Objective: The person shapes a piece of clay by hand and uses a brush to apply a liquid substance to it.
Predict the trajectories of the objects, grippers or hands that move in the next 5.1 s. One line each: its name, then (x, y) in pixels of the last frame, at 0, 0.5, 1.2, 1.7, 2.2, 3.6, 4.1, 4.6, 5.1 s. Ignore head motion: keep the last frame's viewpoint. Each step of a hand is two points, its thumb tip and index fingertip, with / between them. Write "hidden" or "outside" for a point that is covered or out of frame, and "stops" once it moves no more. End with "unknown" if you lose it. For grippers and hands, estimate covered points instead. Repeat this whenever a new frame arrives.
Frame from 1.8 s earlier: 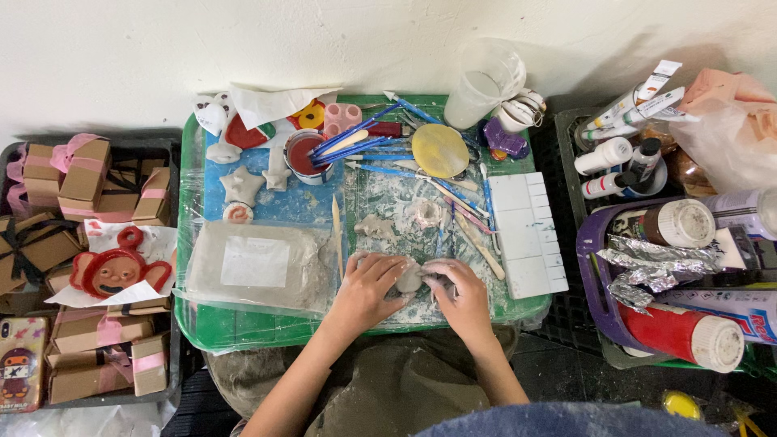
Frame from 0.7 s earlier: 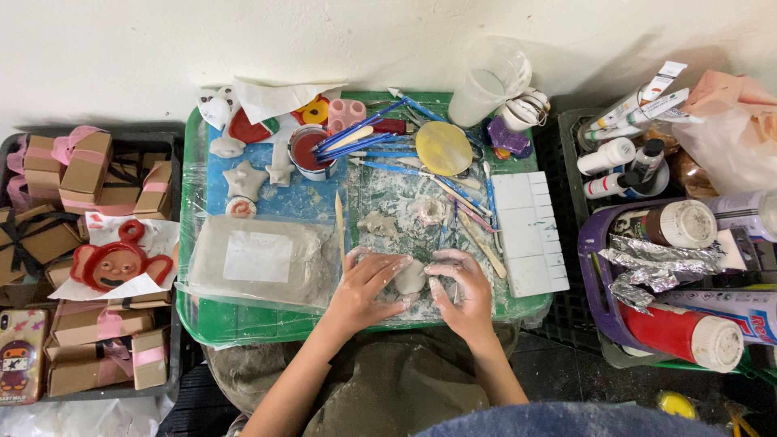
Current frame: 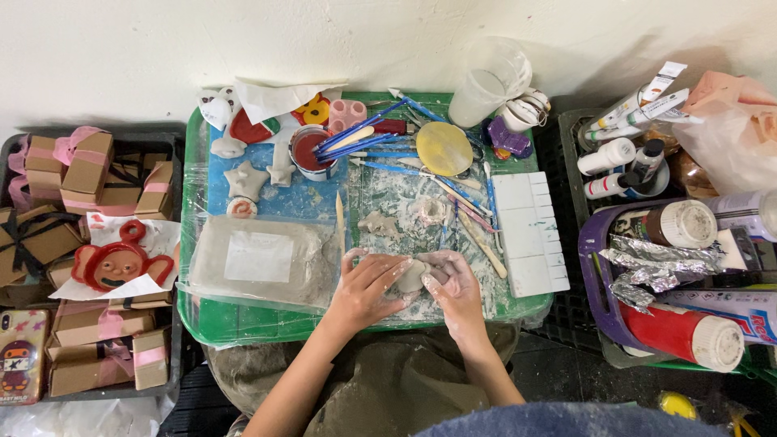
left hand: (407, 298)/(406, 262) (405, 297)/(394, 246) (404, 299)/(402, 254) (403, 297)/(409, 252) (399, 300)/(406, 254) (400, 292)/(397, 250) stops
right hand: (424, 280)/(431, 258) (426, 274)/(426, 258) (430, 268)/(428, 260) (425, 268)/(427, 259) (424, 272)/(425, 259) (414, 282)/(415, 270) (414, 288)/(410, 272) (422, 290)/(407, 278) (436, 288)/(425, 267)

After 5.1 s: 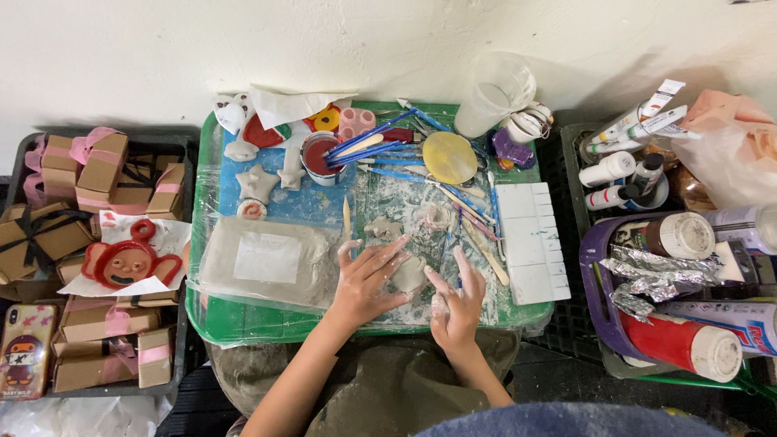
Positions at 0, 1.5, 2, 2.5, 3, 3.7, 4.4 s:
light blue sculpting tool with white tips: (447, 248) (447, 248) (447, 248) (447, 248) (447, 248) (472, 282) (477, 289)
right hand: (441, 291)/(430, 270) (454, 295)/(445, 269) (438, 297)/(431, 273) (430, 308)/(434, 276) (447, 298)/(451, 284) (469, 290)/(471, 266) (468, 294)/(472, 286)

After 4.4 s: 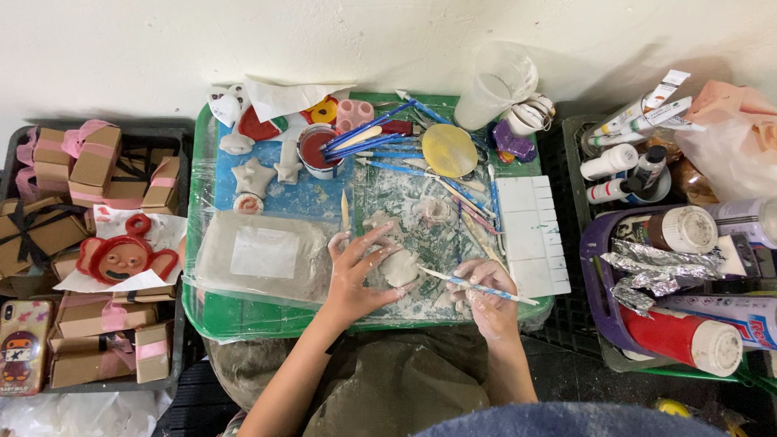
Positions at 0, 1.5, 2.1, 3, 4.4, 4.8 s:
round piece of grey clay: (399, 268) (381, 256) (384, 260) (390, 265) (399, 277) (399, 277)
light blue sculpting tool with white tips: (477, 286) (459, 266) (459, 273) (475, 262) (462, 226) (486, 217)
left hand: (403, 289)/(397, 252) (390, 273)/(375, 240) (394, 275)/(379, 243) (394, 286)/(385, 250) (395, 303)/(401, 261) (394, 302)/(400, 261)
right hand: (467, 290)/(471, 282) (452, 267)/(452, 255) (456, 276)/(453, 261) (472, 265)/(472, 244) (459, 227)/(455, 211) (477, 213)/(472, 206)

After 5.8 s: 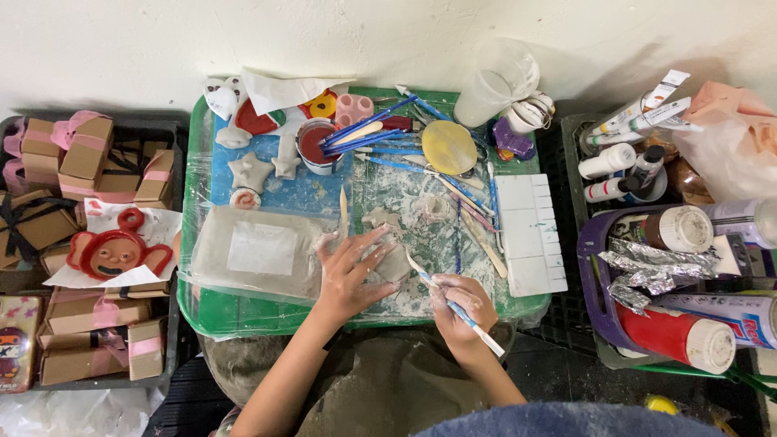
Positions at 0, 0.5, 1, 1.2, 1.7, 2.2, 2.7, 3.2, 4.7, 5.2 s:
light blue sculpting tool with white tips: (455, 306) (450, 311) (455, 313) (489, 276) (430, 263) stops
dark blue paintbrush: (459, 249) (459, 249) (459, 249) (459, 249) (472, 263) (492, 308) (456, 309) (468, 303) (460, 310) (472, 302)
right hand: (432, 287)/(451, 290) (428, 296)/(447, 298) (432, 303)/(445, 301) (489, 261)/(488, 258) (454, 256)/(468, 238) (469, 295)/(476, 297) (425, 298)/(446, 301) (437, 289)/(441, 287) (431, 289)/(449, 295) (443, 287)/(458, 289)

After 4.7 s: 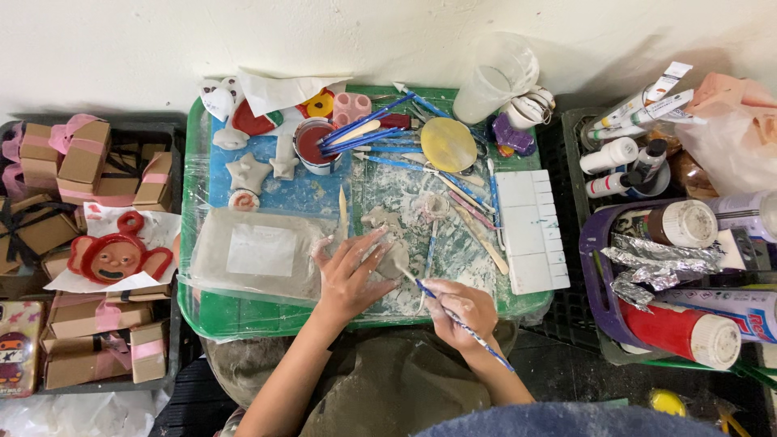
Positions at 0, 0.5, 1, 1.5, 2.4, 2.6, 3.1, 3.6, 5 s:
dark blue paintbrush: (455, 318) (467, 308) (483, 315) (545, 37) (487, 283) (485, 297) (486, 299) (453, 326) (448, 317)
right hand: (432, 289)/(450, 295) (444, 287)/(459, 288) (459, 295)/(460, 302) (523, 48)/(542, 41) (456, 266)/(466, 268) (454, 283)/(464, 285) (459, 278)/(470, 283) (419, 308)/(434, 304) (416, 310)/(429, 304)

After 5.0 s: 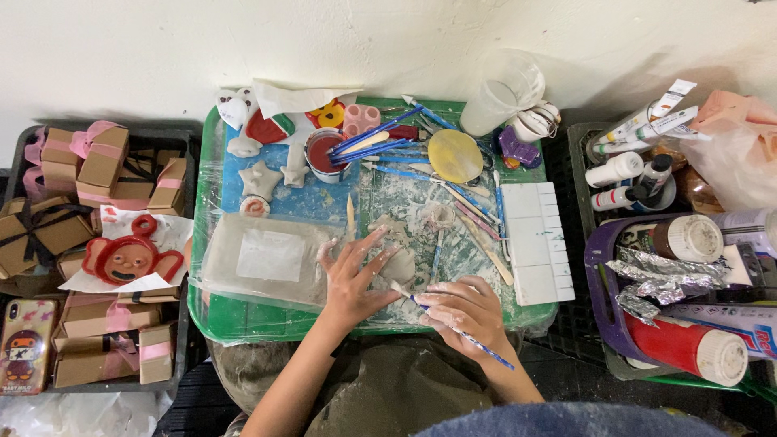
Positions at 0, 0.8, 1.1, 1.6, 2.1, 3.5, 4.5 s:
round piece of grey clay: (398, 266) (405, 277) (403, 276) (404, 275) (403, 277) (411, 298) (405, 282)
dark blue paintbrush: (453, 325) (496, 285) (447, 265) (436, 250) (479, 272) (461, 257) (407, 240)
left hand: (404, 287)/(392, 252) (401, 302)/(402, 261) (401, 303)/(400, 257) (403, 300)/(401, 259) (404, 301)/(398, 265) (417, 320)/(406, 274) (413, 306)/(405, 263)
right hand: (422, 318)/(434, 312) (484, 278)/(476, 287) (427, 285)/(450, 286) (413, 287)/(441, 280) (467, 270)/(456, 272) (435, 287)/(453, 285) (399, 260)/(418, 248)

